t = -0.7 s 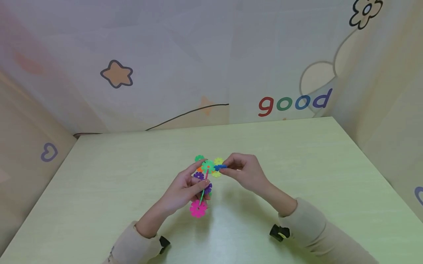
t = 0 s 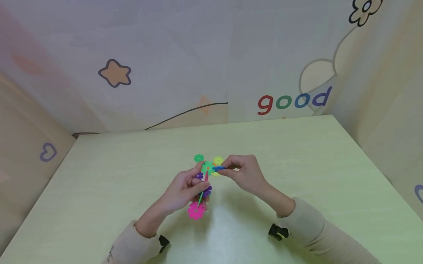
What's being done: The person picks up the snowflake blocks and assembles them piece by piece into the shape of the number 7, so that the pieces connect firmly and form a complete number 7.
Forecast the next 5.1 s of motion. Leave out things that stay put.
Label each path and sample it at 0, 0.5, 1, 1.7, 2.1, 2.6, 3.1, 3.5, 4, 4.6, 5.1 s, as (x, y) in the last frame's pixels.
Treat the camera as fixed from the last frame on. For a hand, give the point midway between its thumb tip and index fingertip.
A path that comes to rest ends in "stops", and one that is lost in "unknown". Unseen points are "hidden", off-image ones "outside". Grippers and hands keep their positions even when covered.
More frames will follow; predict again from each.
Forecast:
multicolored snowflake block assembly: (204, 188) (203, 189) (205, 189) (204, 191) (198, 189) (186, 186) (182, 185) (181, 185) (183, 185) (185, 182) (190, 184)
blue snowflake block: (219, 169) (218, 170) (219, 169) (217, 172) (211, 169) (198, 165) (193, 163) (193, 163) (194, 163) (196, 161) (202, 164)
orange snowflake block: (211, 167) (211, 167) (211, 167) (211, 167) (211, 167) (211, 167) (211, 167) (209, 168) (211, 166) (216, 162) (220, 165)
left hand: (210, 169) (210, 170) (211, 170) (212, 171) (207, 170) (194, 167) (189, 165) (189, 165) (190, 165) (193, 164) (197, 165)
right hand: (220, 169) (220, 171) (220, 171) (219, 172) (220, 168) (222, 158) (215, 159) (213, 163) (215, 163) (220, 159) (223, 161)

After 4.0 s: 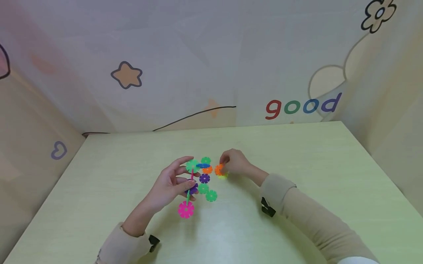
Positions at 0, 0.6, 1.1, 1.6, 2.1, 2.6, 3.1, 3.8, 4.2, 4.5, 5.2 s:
multicolored snowflake block assembly: (191, 187) (194, 185) (198, 187) (202, 189) (203, 189) (204, 190) (204, 189) (191, 183) (180, 179) (176, 178) (173, 177)
blue snowflake block: (203, 166) (205, 163) (210, 166) (212, 168) (214, 169) (215, 170) (215, 169) (201, 163) (188, 161) (185, 159) (182, 159)
orange snowflake block: (219, 169) (225, 165) (230, 168) (231, 169) (228, 169) (228, 171) (226, 170) (212, 163) (199, 159) (195, 158) (191, 157)
left hand: (198, 167) (201, 166) (206, 168) (209, 170) (210, 171) (211, 170) (211, 170) (197, 165) (185, 162) (182, 161) (179, 160)
right hand: (222, 165) (227, 162) (231, 164) (231, 163) (228, 164) (227, 165) (226, 164) (232, 160) (230, 158) (228, 159) (228, 162)

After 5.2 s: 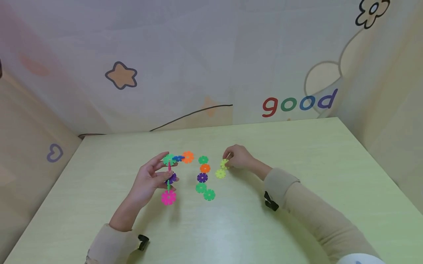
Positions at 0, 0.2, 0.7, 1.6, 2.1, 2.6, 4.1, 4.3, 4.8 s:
multicolored snowflake block assembly: (171, 177) (171, 177) (172, 179) (182, 187) (184, 190) (184, 197) (179, 194) (175, 193) (170, 189)
blue snowflake block: (178, 158) (179, 159) (181, 160) (192, 167) (195, 170) (192, 176) (185, 174) (180, 173) (175, 170)
orange snowflake block: (188, 157) (189, 158) (191, 160) (203, 167) (205, 169) (203, 175) (195, 172) (190, 171) (184, 166)
yellow snowflake block: (224, 164) (224, 161) (225, 161) (218, 167) (217, 167) (214, 173) (205, 169) (200, 167) (194, 163)
left hand: (176, 160) (177, 160) (179, 162) (188, 168) (192, 171) (204, 173) (196, 171) (193, 170) (187, 166)
right hand: (226, 161) (226, 159) (226, 159) (219, 165) (217, 168) (215, 172) (221, 168) stops

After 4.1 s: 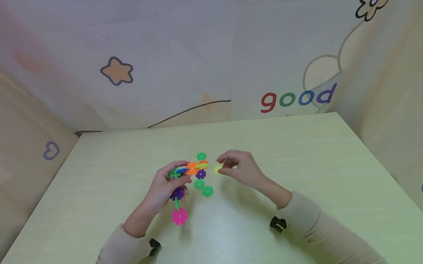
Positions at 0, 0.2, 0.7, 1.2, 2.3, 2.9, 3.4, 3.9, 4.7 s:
multicolored snowflake block assembly: (176, 191) (173, 190) (168, 187) (170, 186) (172, 187) (174, 188) (177, 191) stops
blue snowflake block: (182, 171) (178, 170) (172, 167) (174, 167) (176, 167) (180, 168) (185, 171) (187, 173) (184, 174)
orange snowflake block: (192, 169) (188, 168) (182, 163) (184, 163) (187, 164) (190, 165) (194, 170) (197, 172) (194, 173)
yellow snowflake block: (202, 166) (198, 164) (192, 160) (194, 160) (196, 161) (200, 163) (204, 168) (206, 171) (203, 172)
left hand: (194, 168) (190, 167) (184, 163) (186, 162) (189, 163) (192, 165) (196, 167) (198, 169) (196, 171)

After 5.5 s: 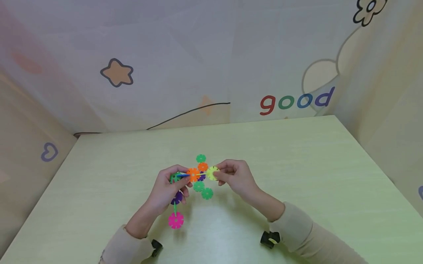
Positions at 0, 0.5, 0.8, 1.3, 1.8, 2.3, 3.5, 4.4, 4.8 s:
multicolored snowflake block assembly: (176, 195) (177, 194) (177, 196) (180, 195) (184, 200) (187, 212) (182, 213) stops
blue snowflake block: (184, 176) (184, 174) (185, 176) (188, 177) (189, 182) hidden (175, 204) (177, 202) hidden
orange snowflake block: (194, 175) (194, 173) (194, 175) (198, 175) (199, 181) (194, 191) (184, 194) (185, 192) (187, 191)
yellow snowflake block: (203, 173) (202, 173) (203, 174) (207, 174) (208, 178) (202, 185) (190, 185) stops
yellow snowflake block: (212, 173) (212, 173) (212, 174) (215, 173) (216, 174) (210, 178) (196, 177) (197, 175) (199, 176)
left hand: (195, 173) (196, 172) (196, 173) (195, 168) (200, 177) (207, 182) (194, 180) (196, 180) (198, 179)
right hand: (216, 170) (215, 169) (215, 170) (218, 169) (218, 170) (214, 172) (204, 154) (206, 157) (209, 157)

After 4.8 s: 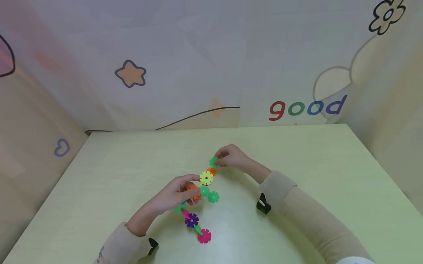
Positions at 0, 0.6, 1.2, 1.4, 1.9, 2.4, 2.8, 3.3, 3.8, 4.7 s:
multicolored snowflake block assembly: (189, 213) (191, 213) (190, 211) (187, 211) (184, 212) (183, 212) (183, 213) (176, 210) (171, 208) (174, 210)
orange snowflake block: (193, 193) (196, 193) (196, 192) (194, 189) (193, 189) (194, 189) (191, 188) (180, 186) (175, 184) (179, 188)
yellow snowflake block: (200, 186) (203, 186) (204, 186) (202, 186) (201, 187) (202, 187) (199, 186) (187, 182) (181, 178) (185, 181)
yellow snowflake block: (206, 178) (210, 179) (211, 180) (210, 182) (209, 184) (210, 184) (207, 183) (194, 177) (189, 174) (193, 176)
green snowflake block: (214, 161) (221, 166) (221, 173) (220, 175) (219, 179) (219, 181) (216, 177) (203, 170) (195, 167) (200, 170)
left hand: (205, 181) (209, 182) (211, 183) (212, 186) (211, 190) (211, 191) (209, 188) (195, 185) (193, 181) (196, 184)
right hand: (216, 160) (223, 163) (224, 170) (223, 173) (222, 177) (222, 179) (219, 174) (222, 178) (217, 190) (218, 198)

